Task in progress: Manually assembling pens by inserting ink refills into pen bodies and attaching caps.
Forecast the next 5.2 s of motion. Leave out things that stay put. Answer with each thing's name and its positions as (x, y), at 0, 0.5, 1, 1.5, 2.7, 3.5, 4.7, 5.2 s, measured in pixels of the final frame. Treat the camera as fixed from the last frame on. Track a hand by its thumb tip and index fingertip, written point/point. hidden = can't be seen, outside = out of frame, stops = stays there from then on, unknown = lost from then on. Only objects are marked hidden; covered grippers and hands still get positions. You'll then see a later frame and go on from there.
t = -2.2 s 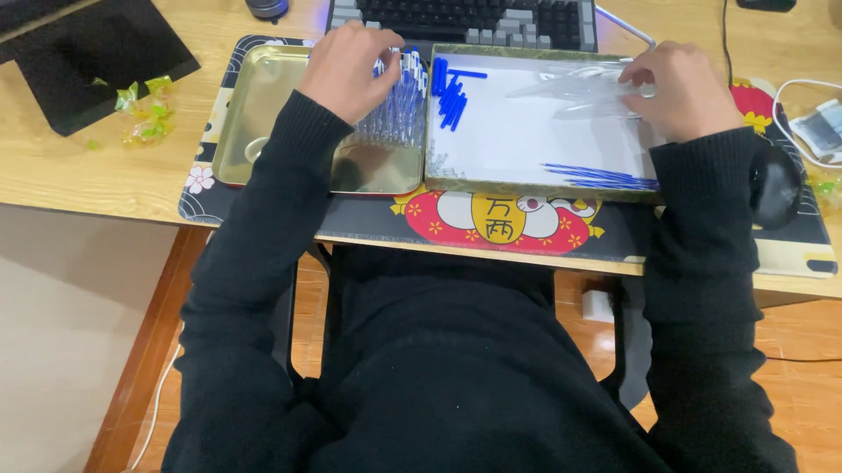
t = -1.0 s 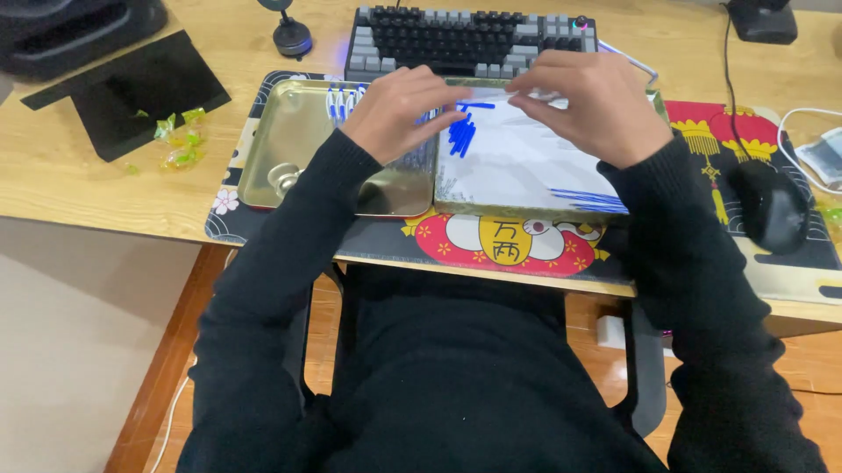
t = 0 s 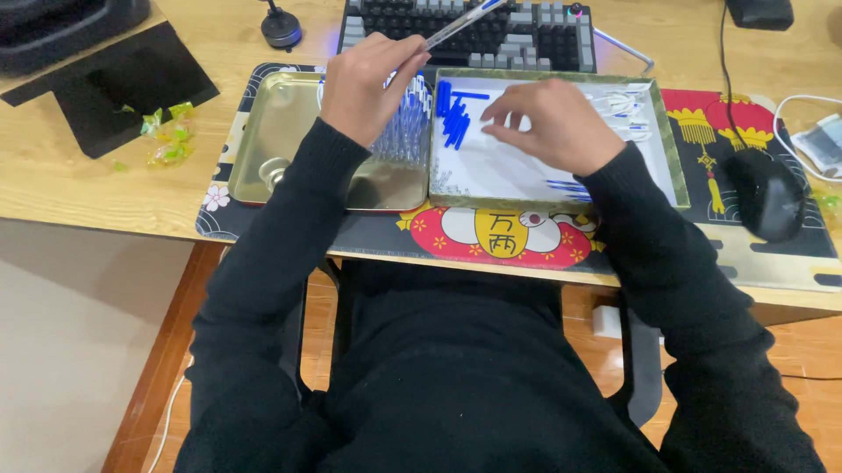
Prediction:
clear pen barrel with white clip: (451, 29) (446, 33) (471, 44) (477, 57) (472, 67) (477, 78) (478, 61) (479, 63)
left hand: (422, 60)/(423, 44) (425, 61)/(424, 45) (427, 69)/(430, 53) (425, 69)/(430, 56) (422, 69)/(427, 57) (430, 80)/(435, 69) stops
right hand: (485, 132)/(485, 123) (457, 179)/(453, 174) (479, 133)/(478, 120) (550, 64)/(556, 53) (546, 80)/(551, 72) (535, 87)/(541, 77) (567, 182)/(571, 183) (571, 178)/(574, 177)

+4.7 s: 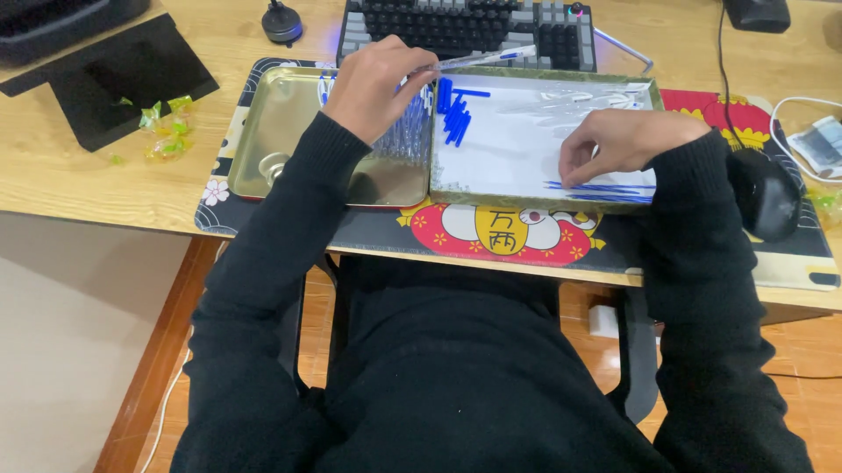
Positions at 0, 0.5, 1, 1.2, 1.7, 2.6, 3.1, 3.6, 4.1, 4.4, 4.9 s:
clear pen barrel with white clip: (479, 59) (479, 61) (478, 61) (479, 61) (481, 67) (483, 75) (483, 57) (483, 68) (482, 68) (482, 68) (478, 62)
thin blue ink refill: (599, 188) (600, 181) (585, 119) (617, 75) (596, 67) (578, 71) (491, 53) (483, 68) (482, 68) (482, 68) (478, 62)
blue pen plunger cap: hidden hidden hidden hidden hidden hidden hidden (461, 140) (470, 141) (492, 141) (552, 77)
left hand: (431, 76)/(432, 64) (431, 75)/(432, 64) (431, 75)/(432, 63) (430, 76)/(432, 63) (434, 82)/(436, 67) (441, 96)/(441, 83) (443, 96)/(441, 82) (444, 97)/(440, 83) (444, 97)/(440, 83) (442, 96)/(438, 82) (439, 89)/(436, 75)
right hand: (565, 180)/(569, 182) (570, 177)/(572, 176) (570, 127)/(565, 121) (581, 80)/(574, 75) (579, 60)/(574, 57) (696, 21)/(574, 26) (500, 128)/(492, 124) (476, 169)/(464, 147) (474, 162)/(467, 140) (491, 148)/(485, 141) (539, 79)/(530, 77)

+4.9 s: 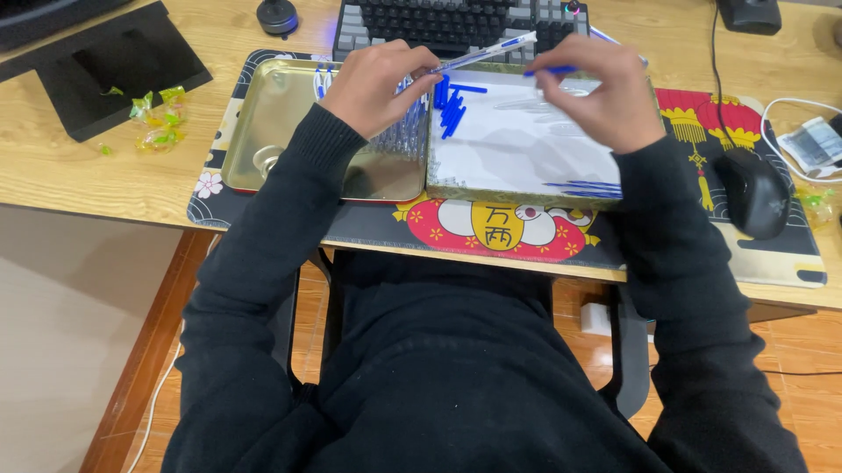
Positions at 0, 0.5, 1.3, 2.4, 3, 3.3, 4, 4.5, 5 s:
clear pen barrel with white clip: (478, 55) (486, 68) (484, 63) (480, 78) (479, 93) (476, 93) (476, 95) (480, 97) (487, 87)
thin blue ink refill: (478, 55) (483, 68) (481, 64) (478, 78) (476, 91) (474, 91) (474, 95) (477, 96) (484, 87)
blue pen plunger cap: (551, 71) (576, 54) (621, 23) (548, 90) (541, 106) (537, 106) (540, 95) (540, 108) (571, 79)
left hand: (437, 82)/(435, 68) (439, 88)/(440, 76) (438, 83)/(438, 71) (439, 88)/(440, 74) (434, 92)/(442, 80) (435, 92)/(441, 82) (437, 95)/(442, 83) (436, 97)/(443, 84) (444, 103)/(452, 90)
right hand: (539, 73)/(530, 71) (552, 54)/(548, 46) (612, 22)/(577, 40) (542, 100)/(527, 97) (540, 112)/(531, 115) (540, 111)/(532, 120) (540, 99)/(531, 106) (536, 117)/(526, 112) (536, 89)/(547, 87)

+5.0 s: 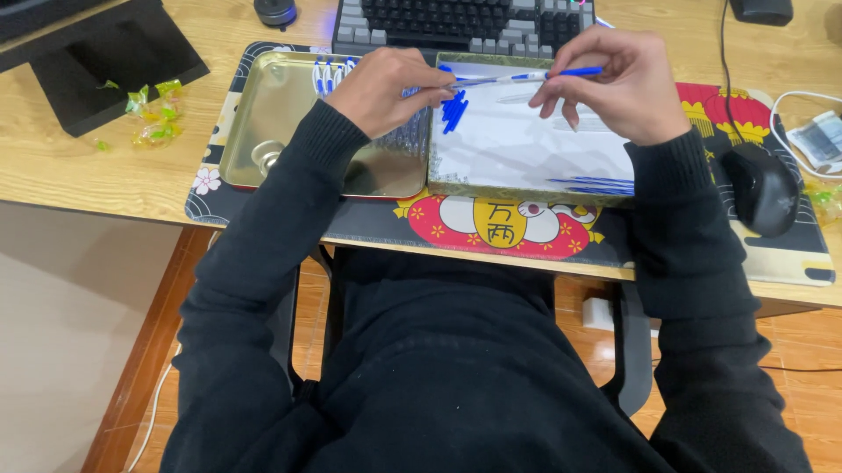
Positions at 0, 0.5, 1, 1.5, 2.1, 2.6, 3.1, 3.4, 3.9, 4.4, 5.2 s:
clear pen barrel with white clip: (489, 80) (490, 81) (487, 78) (493, 72) (505, 84) (490, 83) (488, 86) (489, 87) (492, 87) (489, 99) (491, 120)
thin blue ink refill: (487, 80) (487, 81) (484, 78) (490, 72) (500, 84) (488, 83) (486, 86) (487, 87) (489, 89) (486, 99) (491, 120)
blue pen plunger cap: (576, 72) (547, 74) (549, 69) (551, 65) (564, 81) (547, 83) (542, 83) (540, 84) (542, 70) (532, 96) (518, 107)
left hand: (446, 97)/(453, 83) (442, 96)/(447, 83) (446, 95)/(452, 77) (445, 91)/(452, 74) (459, 101)/(467, 88) (455, 92)/(467, 82) (453, 98)/(463, 86) (458, 102)/(469, 93) (464, 109)/(470, 106) (463, 109)/(472, 102) (478, 137)/(488, 129)
right hand: (540, 83)/(551, 80) (548, 73)/(518, 61) (542, 67)/(514, 52) (555, 70)/(503, 64) (498, 85)/(484, 84) (568, 65)/(474, 75) (534, 77)/(477, 78) (509, 96)/(489, 88) (535, 86)/(491, 85) (532, 93)/(488, 101) (518, 112)/(487, 119)

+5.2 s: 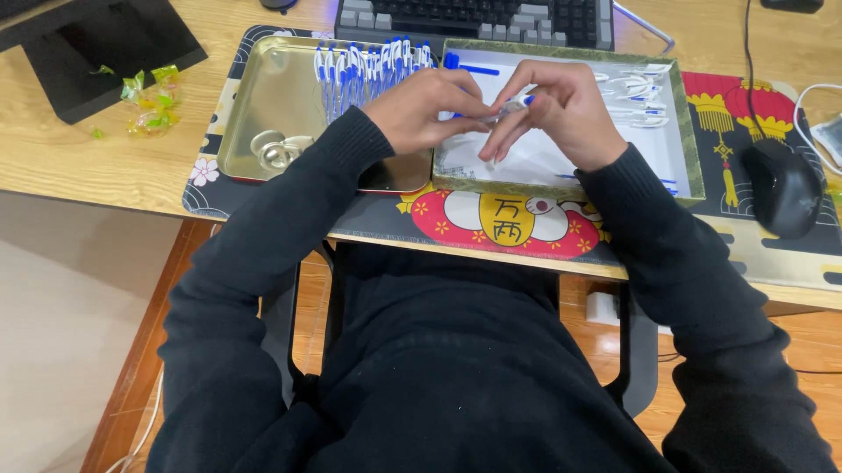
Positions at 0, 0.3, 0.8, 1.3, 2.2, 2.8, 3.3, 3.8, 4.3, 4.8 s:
clear pen barrel with white clip: (500, 113) (500, 107) (502, 115) (407, 41) hidden hidden hidden hidden hidden hidden
thin blue ink refill: (500, 113) (498, 107) (499, 115) (407, 44) hidden hidden hidden hidden hidden hidden
blue pen plunger cap: (529, 100) (530, 106) (533, 115) (415, 1) hidden hidden hidden hidden hidden hidden
clear pen barrel with white clip: hidden hidden hidden hidden hidden hidden (581, 103) (586, 98) (576, 78) (481, 105)
left hand: (485, 130)/(497, 121) (473, 117)/(479, 115) (490, 131)/(502, 120) (402, 89)/outside (399, 74)/(371, 20) (399, 76)/(388, 31) (396, 76)/(388, 32) (395, 71)/(386, 26) (397, 41)/(391, 4) (472, 114)/(485, 101)
right hand: (530, 106)/(496, 112) (532, 100)/(492, 109) (519, 128)/(495, 118) (558, 81)/(557, 72) (583, 178)/(585, 168) (574, 160)/(585, 155) (604, 120)/(606, 110) (602, 128)/(604, 114) (589, 85)/(592, 79) (488, 117)/(491, 102)

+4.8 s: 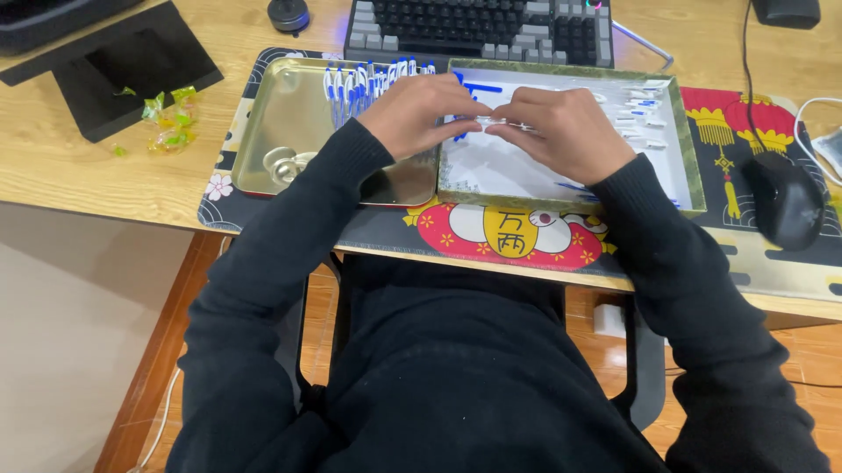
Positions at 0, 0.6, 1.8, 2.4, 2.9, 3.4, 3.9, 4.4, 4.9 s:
clear pen barrel with white clip: (484, 121) (437, 3) (471, 24) (486, 50) (491, 39) (492, 55) stops
left hand: (475, 129)/(487, 117) (408, 23)/(406, 5) (421, 38)/(425, 26) (432, 53)/(439, 44) (433, 56)/(443, 46) (434, 63)/(441, 53) stops
right hand: (491, 132)/(494, 118) (472, 194)/(454, 186) (517, 104)/(511, 99) (556, 50)/(545, 43) (547, 108)/(539, 48) (579, 197)/(578, 203) (576, 190)/(575, 195) (596, 196)/(586, 200) (591, 194)/(591, 198)

